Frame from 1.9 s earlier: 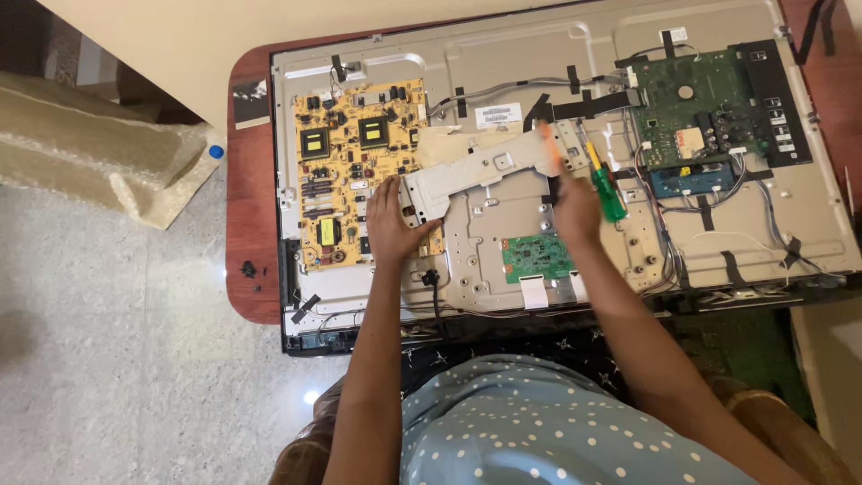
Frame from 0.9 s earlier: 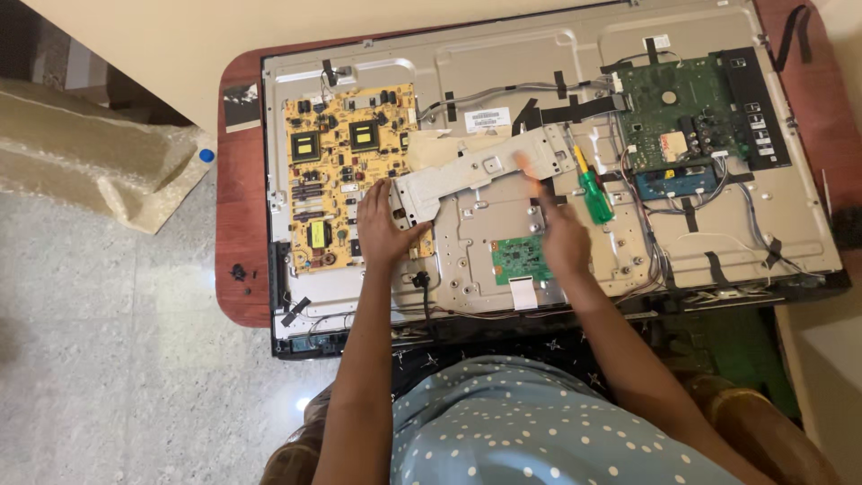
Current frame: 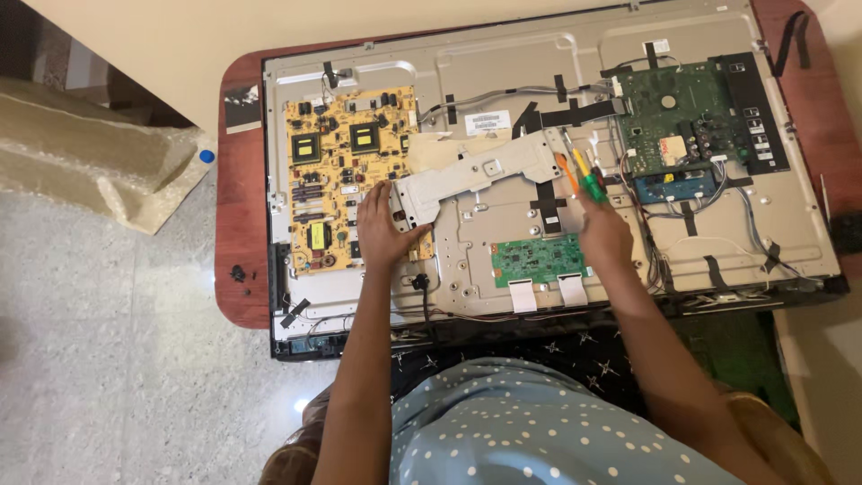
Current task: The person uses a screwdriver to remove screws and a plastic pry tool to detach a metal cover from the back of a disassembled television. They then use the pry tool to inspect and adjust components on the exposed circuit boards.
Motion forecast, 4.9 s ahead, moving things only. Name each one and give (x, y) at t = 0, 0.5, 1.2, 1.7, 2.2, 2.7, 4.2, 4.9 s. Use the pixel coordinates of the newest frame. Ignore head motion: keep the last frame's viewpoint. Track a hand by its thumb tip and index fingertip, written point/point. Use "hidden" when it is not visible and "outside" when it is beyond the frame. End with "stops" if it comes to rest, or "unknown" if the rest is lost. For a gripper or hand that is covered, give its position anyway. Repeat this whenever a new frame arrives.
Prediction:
orange plastic toothbrush: (571, 178) (579, 166) (528, 163) (406, 200) (414, 204) (523, 193) (518, 187) (457, 208)
long silver metal bracket: (480, 172) (479, 171) (477, 173) (479, 171) (480, 164) (486, 160) (455, 173) (451, 176)
left hand: (429, 226)/(385, 183) (428, 227)/(384, 183) (427, 228)/(382, 184) (429, 226)/(377, 182) (433, 225)/(380, 183) (436, 210)/(414, 159) (372, 183)/(372, 188) (374, 201)/(363, 196)
right hand: (590, 219)/(579, 190) (575, 212)/(581, 180) (528, 205)/(529, 192) (450, 230)/(421, 201) (461, 229)/(429, 208) (539, 225)/(534, 197) (532, 224)/(530, 196) (485, 240)/(469, 212)

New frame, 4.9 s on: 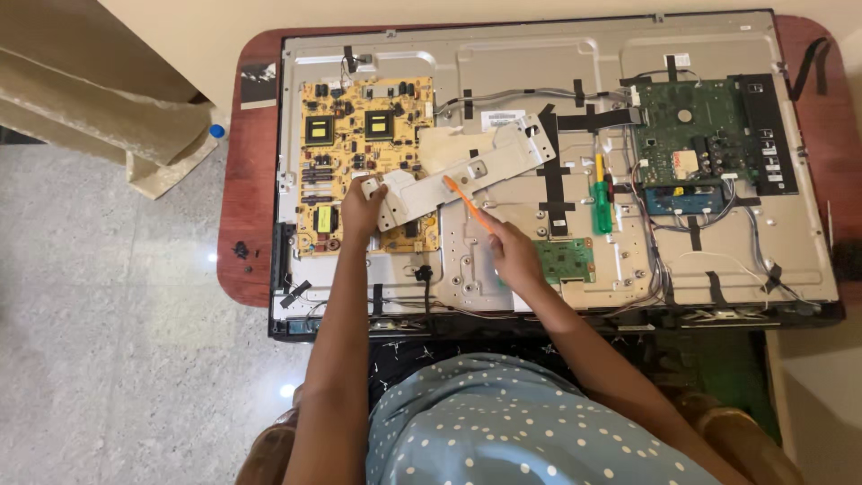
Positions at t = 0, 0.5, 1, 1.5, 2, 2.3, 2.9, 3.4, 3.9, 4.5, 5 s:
orange plastic toothbrush: (469, 203) (531, 175) (520, 188) (542, 160) (477, 191) (419, 199) (412, 197) (410, 196) (527, 176) (547, 162) (582, 182)
left hand: (385, 189)/(375, 183) (413, 205)/(383, 179) (422, 209)/(384, 182) (420, 211)/(383, 182) (414, 208)/(379, 180) (394, 216)/(371, 176) (395, 219)/(366, 176) (393, 221)/(366, 178) (392, 221)/(367, 179) (393, 223)/(370, 182) (468, 212)/(446, 167)
right hand: (493, 238)/(480, 208) (542, 212)/(536, 194) (549, 227)/(535, 193) (551, 209)/(542, 175) (509, 227)/(487, 202) (462, 231)/(438, 208) (443, 236)/(422, 202) (452, 221)/(422, 194) (543, 217)/(535, 197) (562, 208)/(549, 175) (597, 215)/(595, 190)

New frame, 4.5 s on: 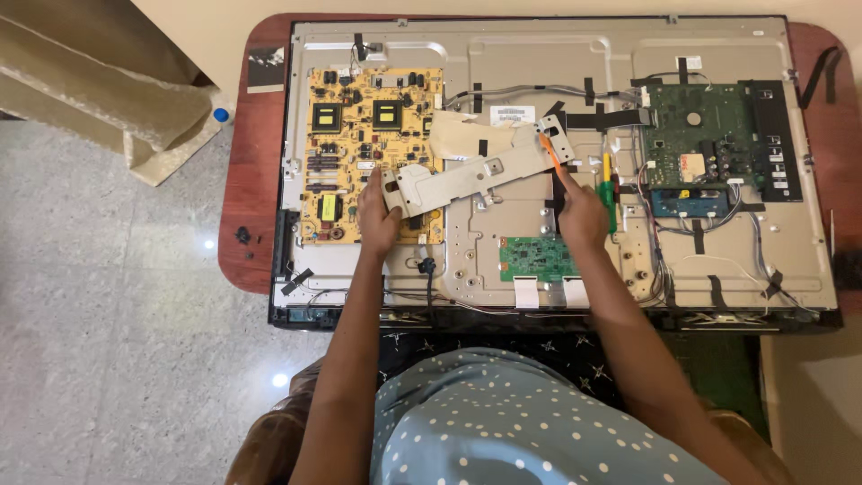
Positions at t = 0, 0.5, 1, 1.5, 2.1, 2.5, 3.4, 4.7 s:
orange plastic toothbrush: (554, 156) (589, 178) (606, 188) (618, 188) (561, 265) (554, 254) (537, 246) (598, 261)
long silver metal bracket: (480, 172) (478, 163) (481, 159) (406, 137) stops
left hand: (396, 213)/(374, 170) (472, 204)/(452, 158) (472, 191)/(463, 163) (414, 164)/(397, 144) (427, 178)/(416, 156) (514, 266)/(506, 216) (513, 281)/(513, 228) (512, 282)/(516, 228)
right hand: (567, 203)/(555, 170) (602, 212)/(601, 186) (613, 224)/(615, 196) (624, 224)/(626, 198) (598, 280)/(589, 269) (587, 266)/(580, 254) (566, 255)/(560, 245) (631, 277)/(627, 264)

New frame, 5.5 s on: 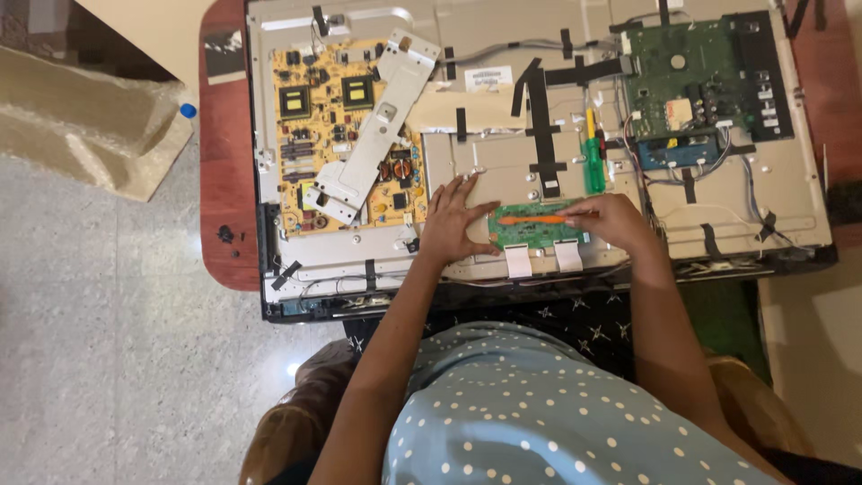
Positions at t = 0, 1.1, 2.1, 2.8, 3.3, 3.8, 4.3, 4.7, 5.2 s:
orange plastic toothbrush: (535, 220) (573, 212) (576, 218) (560, 208) (530, 190) (545, 166) (550, 169) (549, 168) (504, 174)
left hand: (501, 260)/(497, 204) (502, 260)/(492, 198) (503, 260)/(495, 198) (504, 260)/(493, 197) (438, 206)/(436, 183) (464, 239)/(462, 216) (477, 257)/(473, 254) (285, 218)/(278, 195) (291, 196)/(269, 199)
right hand: (566, 223)/(560, 212) (607, 223)/(602, 209) (608, 232)/(602, 219) (593, 220)/(587, 208) (553, 211)/(548, 201) (570, 188)/(566, 169) (572, 193)/(571, 176) (571, 195)/(571, 175) (528, 199)/(518, 179)

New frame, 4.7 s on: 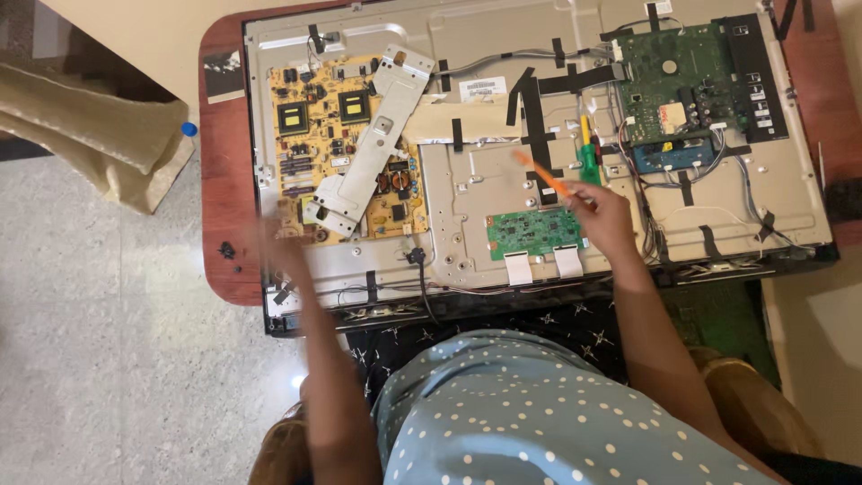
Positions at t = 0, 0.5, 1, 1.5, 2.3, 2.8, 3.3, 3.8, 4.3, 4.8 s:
orange plastic toothbrush: (545, 175) (501, 182) (541, 170) (496, 229) (558, 178) (526, 186) (716, 106) (675, 85) (669, 74) (654, 58)
left hand: (287, 231)/(279, 209) (292, 209)/(271, 213) (474, 192)/(481, 175) (460, 177)/(456, 175) (449, 194)/(436, 169) stops
right hand: (567, 201)/(567, 182) (525, 206)/(515, 187) (561, 198)/(556, 177) (535, 231)/(520, 217) (585, 219)/(575, 193) (549, 211)/(540, 202) (720, 147)/(725, 121) (687, 118)/(683, 95) (669, 116)/(678, 99) (669, 90)/(666, 68)

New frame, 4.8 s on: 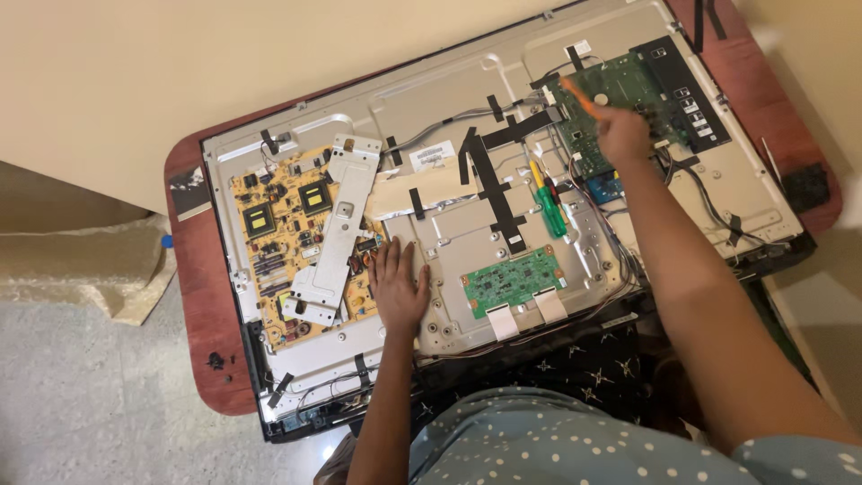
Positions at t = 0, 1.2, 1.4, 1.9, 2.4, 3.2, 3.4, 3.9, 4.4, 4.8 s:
orange plastic toothbrush: (583, 100) (556, 104) (561, 110) (559, 111) (562, 134) (548, 137) (522, 150) (578, 164) (579, 167) (593, 185)
right hand: (605, 125)/(596, 106) (577, 128)/(569, 112) (587, 140)/(575, 119) (584, 139)/(572, 123) (589, 167)/(579, 144) (561, 165)/(561, 161) (549, 177)/(535, 157) (592, 207)/(589, 175) (604, 198)/(593, 177) (617, 213)/(612, 193)

